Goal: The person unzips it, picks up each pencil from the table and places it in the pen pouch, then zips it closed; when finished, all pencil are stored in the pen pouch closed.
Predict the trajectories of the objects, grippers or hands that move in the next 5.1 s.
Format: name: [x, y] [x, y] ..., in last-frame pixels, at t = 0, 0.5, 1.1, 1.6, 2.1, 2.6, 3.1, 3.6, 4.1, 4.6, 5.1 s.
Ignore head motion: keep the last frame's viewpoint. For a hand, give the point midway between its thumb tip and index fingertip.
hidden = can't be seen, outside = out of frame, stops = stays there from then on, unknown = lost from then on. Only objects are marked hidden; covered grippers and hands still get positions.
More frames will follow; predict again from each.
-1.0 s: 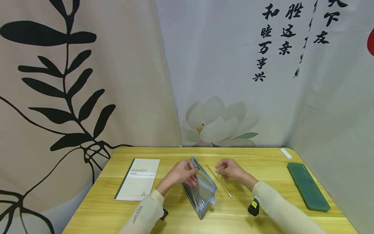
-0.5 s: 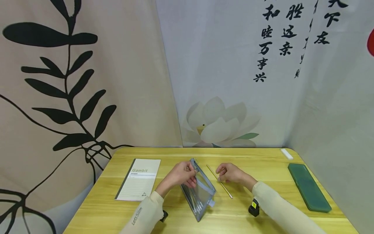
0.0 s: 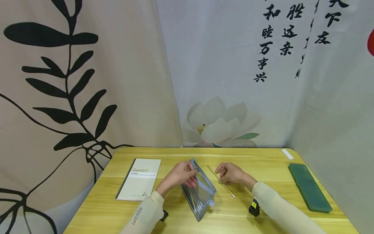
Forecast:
gray mesh zippered pen pouch: [199, 191] [200, 191] [199, 192] [199, 194] [201, 196] [201, 196] [201, 196] [201, 196] [199, 195] [199, 182] [194, 171]
yellow pencil: [221, 181] [223, 182] [217, 181] [209, 182] hidden hidden hidden hidden [195, 192] [195, 181] [190, 174]
left hand: [192, 173] [192, 173] [193, 174] [193, 175] [197, 177] [196, 177] [197, 177] [195, 168] [193, 164] [189, 153] [175, 150]
right hand: [214, 178] [215, 177] [207, 174] [199, 175] [197, 181] [200, 164] [195, 163] [197, 164] [197, 163] [203, 166] [221, 171]

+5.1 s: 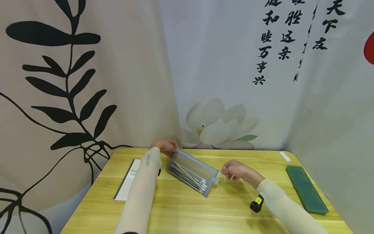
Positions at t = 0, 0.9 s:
gray mesh zippered pen pouch: [192, 172] [209, 167]
yellow pencil: [188, 175] [207, 170]
left hand: [174, 151] [182, 160]
right hand: [219, 172] [225, 154]

